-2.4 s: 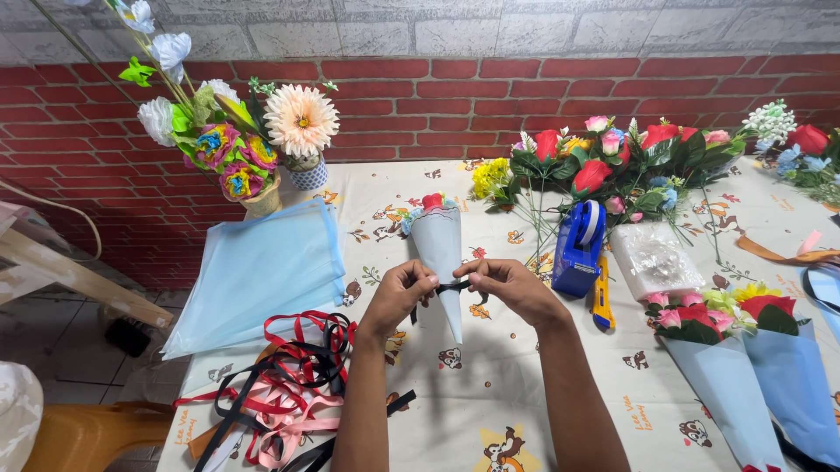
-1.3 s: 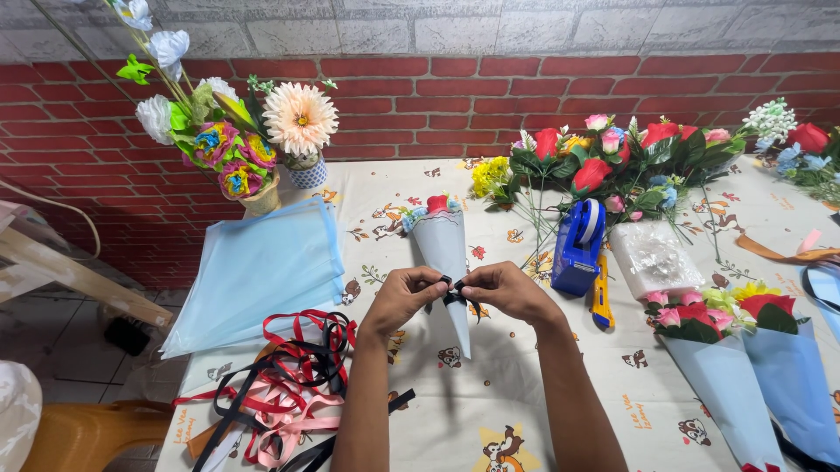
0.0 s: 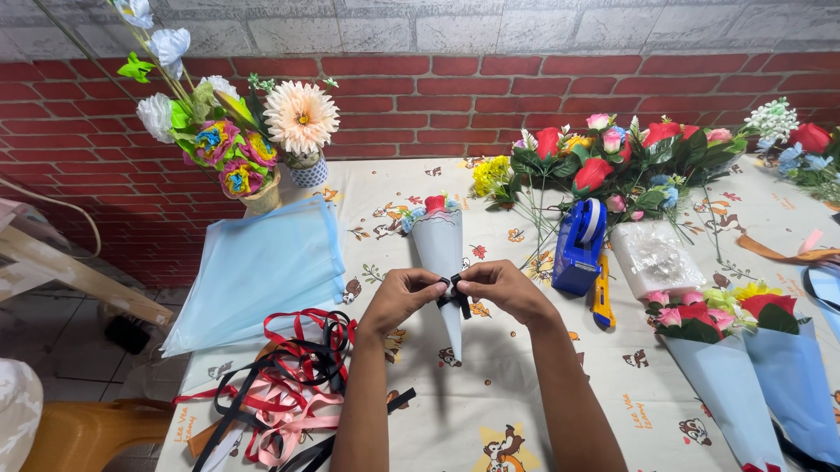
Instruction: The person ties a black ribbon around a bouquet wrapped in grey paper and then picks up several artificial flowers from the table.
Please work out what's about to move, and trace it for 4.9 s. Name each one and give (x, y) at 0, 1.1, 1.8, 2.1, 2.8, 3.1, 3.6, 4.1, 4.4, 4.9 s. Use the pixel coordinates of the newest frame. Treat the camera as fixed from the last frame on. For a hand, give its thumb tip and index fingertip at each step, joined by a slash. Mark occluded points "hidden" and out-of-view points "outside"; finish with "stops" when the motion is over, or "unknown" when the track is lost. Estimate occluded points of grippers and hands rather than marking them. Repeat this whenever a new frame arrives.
right hand: (458, 288)/(453, 282) (458, 296)/(448, 288) (457, 301)/(459, 285) (457, 302)/(457, 286) (458, 289)/(455, 287) (454, 291)/(455, 286) (455, 295)/(452, 293) stops

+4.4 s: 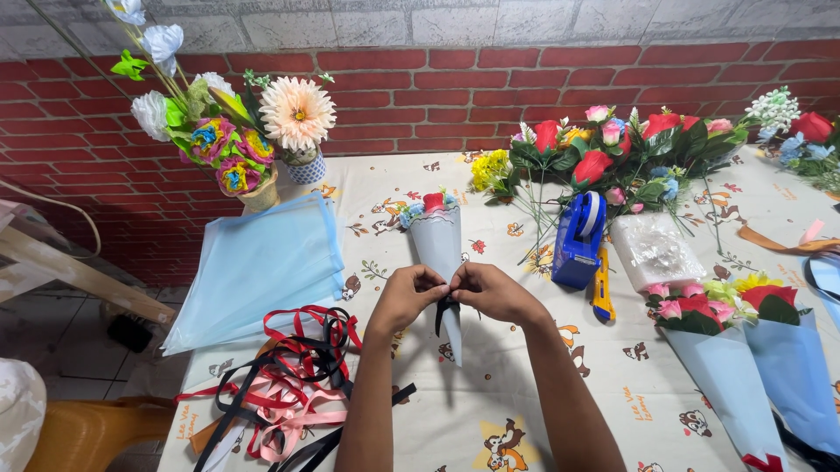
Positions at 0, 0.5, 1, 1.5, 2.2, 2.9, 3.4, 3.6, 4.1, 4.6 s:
black ribbon: (445, 304) (444, 300) (450, 295) (451, 300) (455, 315) (459, 316) (453, 310) stops
left hand: (447, 291)/(446, 284) (445, 289)/(444, 283) (426, 290)/(426, 288) (419, 296)/(420, 294) (434, 310)/(433, 301) (439, 306)/(438, 302) (427, 299)/(432, 297) stops
right hand: (451, 297)/(452, 291) (452, 299)/(454, 295) (472, 301)/(474, 298) (479, 304)/(479, 304) (478, 334)/(478, 325) (476, 325)/(477, 318) (469, 300)/(469, 303) (474, 309)/(466, 300) (477, 314)/(475, 305) (477, 312)/(477, 310)

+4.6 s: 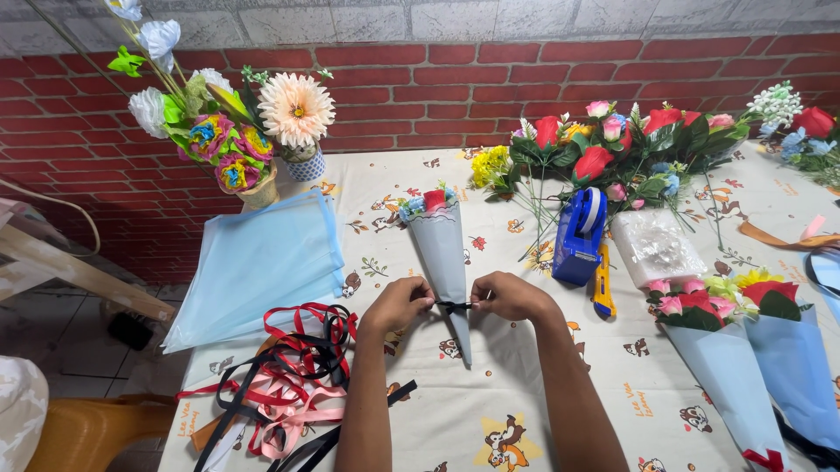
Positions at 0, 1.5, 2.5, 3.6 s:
bouquet wrapped in grey paper: (442, 257) (442, 259) (450, 255) (441, 232)
left hand: (432, 301)/(432, 300) (429, 302)/(429, 304) (434, 312)/(431, 300) (412, 271)/(421, 274)
right hand: (477, 309)/(477, 307) (476, 311)/(477, 314) (476, 317)/(475, 317) (450, 276)/(456, 275)

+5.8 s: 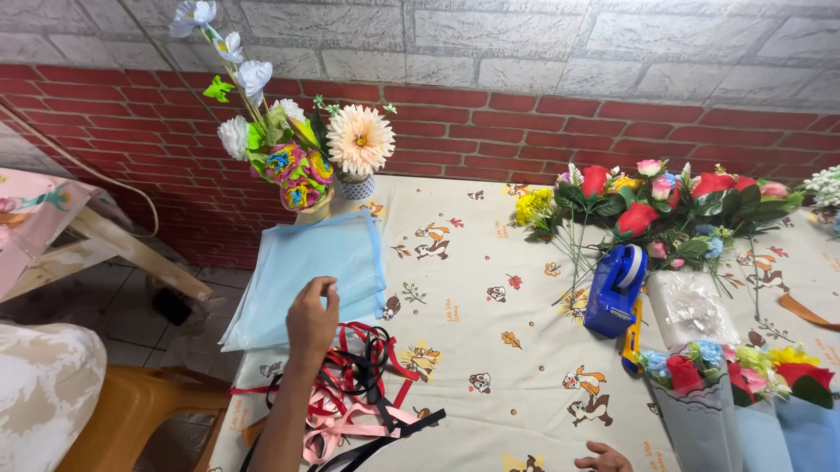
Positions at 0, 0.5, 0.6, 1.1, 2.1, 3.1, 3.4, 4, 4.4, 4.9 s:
translucent blue-edged wrapping sheet: (315, 275) (284, 310) (308, 307) (501, 346) (500, 338) (491, 342) (488, 341) (479, 346) stops
left hand: (332, 294)/(337, 288) (322, 313)/(320, 311) (346, 308)/(346, 302) (523, 404)/(512, 374) (503, 394)/(486, 354) (513, 418)/(511, 375) (512, 423)/(513, 376) (492, 427)/(470, 371) (437, 382)/(444, 365) (427, 352)/(412, 345)
right hand: (592, 456)/(582, 448) (562, 449)/(567, 457) (558, 446)/(555, 452) (548, 407)/(555, 394) (536, 392)/(540, 369) (532, 391)/(544, 354) stops

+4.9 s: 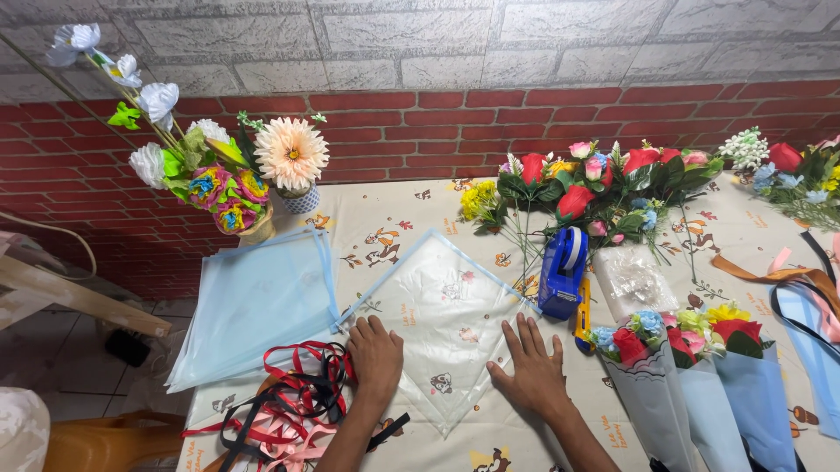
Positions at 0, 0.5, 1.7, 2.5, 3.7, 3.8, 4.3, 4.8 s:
left hand: (392, 333)/(376, 326) (393, 327)/(359, 310) (394, 326)/(359, 309) (396, 327)/(360, 309) (465, 373)/(455, 340) (463, 379)/(450, 341) (473, 394)/(446, 342) (472, 406)/(454, 350)

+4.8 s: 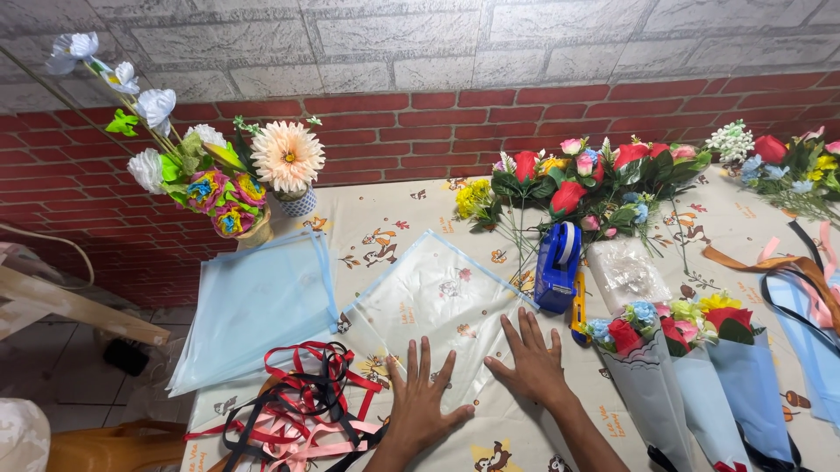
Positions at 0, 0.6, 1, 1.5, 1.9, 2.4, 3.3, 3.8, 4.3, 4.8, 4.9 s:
red artificial rose with stem: (563, 206) (563, 206) (563, 206) (563, 206) (563, 206) (572, 184) (518, 264) (492, 293) (452, 332) (438, 333) (432, 330)
left hand: (474, 404)/(454, 349) (468, 411)/(458, 359) (469, 413)/(459, 359) (476, 420)/(463, 360) (475, 421)/(462, 361) (474, 420)/(460, 361) (467, 387)/(452, 338) (464, 371)/(470, 356) (456, 351)/(470, 353) (442, 352)/(457, 356) (437, 350)/(451, 355)
right hand: (486, 359)/(504, 316) (489, 358)/(505, 315) (491, 301)/(502, 280) (514, 275)/(517, 276) (524, 263)/(521, 263) (526, 241)/(538, 234) (521, 361)/(523, 341) (492, 399)/(489, 378) (466, 432)/(461, 418) (467, 445)/(460, 450) (465, 448)/(460, 454)

